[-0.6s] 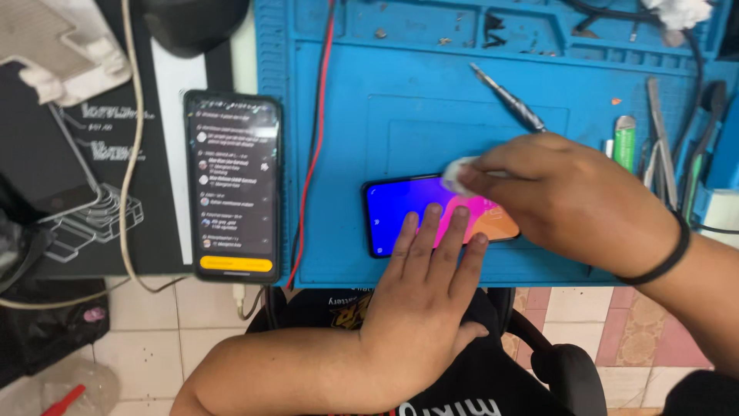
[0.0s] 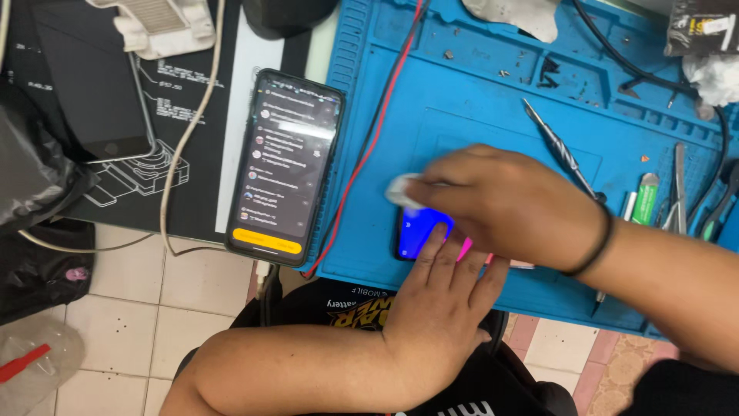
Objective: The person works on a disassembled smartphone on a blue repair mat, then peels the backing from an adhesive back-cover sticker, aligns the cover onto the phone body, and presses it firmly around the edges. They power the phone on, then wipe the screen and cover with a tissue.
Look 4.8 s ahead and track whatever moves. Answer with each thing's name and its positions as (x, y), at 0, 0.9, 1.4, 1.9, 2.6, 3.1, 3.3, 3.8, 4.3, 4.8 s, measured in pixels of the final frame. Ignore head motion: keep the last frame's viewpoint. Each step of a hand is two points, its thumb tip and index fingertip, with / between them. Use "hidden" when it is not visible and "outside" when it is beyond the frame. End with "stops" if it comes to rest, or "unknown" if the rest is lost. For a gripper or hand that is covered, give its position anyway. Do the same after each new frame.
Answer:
smartphone with colorful lock screen: (466, 236) (461, 232) (457, 235) (456, 229) (451, 226) (454, 228) (448, 228) (448, 232) (447, 233) (455, 235)
crumpled white tissue: (404, 191) (398, 187) (506, 210) (516, 215) (450, 185) (505, 216) (406, 167) (542, 234) (415, 171) (422, 170)
left hand: (485, 342)/(502, 251) (482, 339)/(496, 253) (476, 340)/(488, 256) (475, 326)/(486, 251) (471, 315)/(479, 250) (474, 324)/(479, 257) (470, 319)/(476, 253) (471, 332)/(474, 260) (465, 333)/(475, 259) (466, 336)/(480, 259)
right hand: (468, 218)/(429, 193) (470, 220)/(435, 195) (532, 226)/(509, 210) (525, 223)/(511, 212) (467, 206)/(453, 190) (519, 234)/(504, 213) (451, 198)/(435, 181) (563, 265)/(560, 241) (448, 202)/(433, 186) (445, 198)/(444, 185)

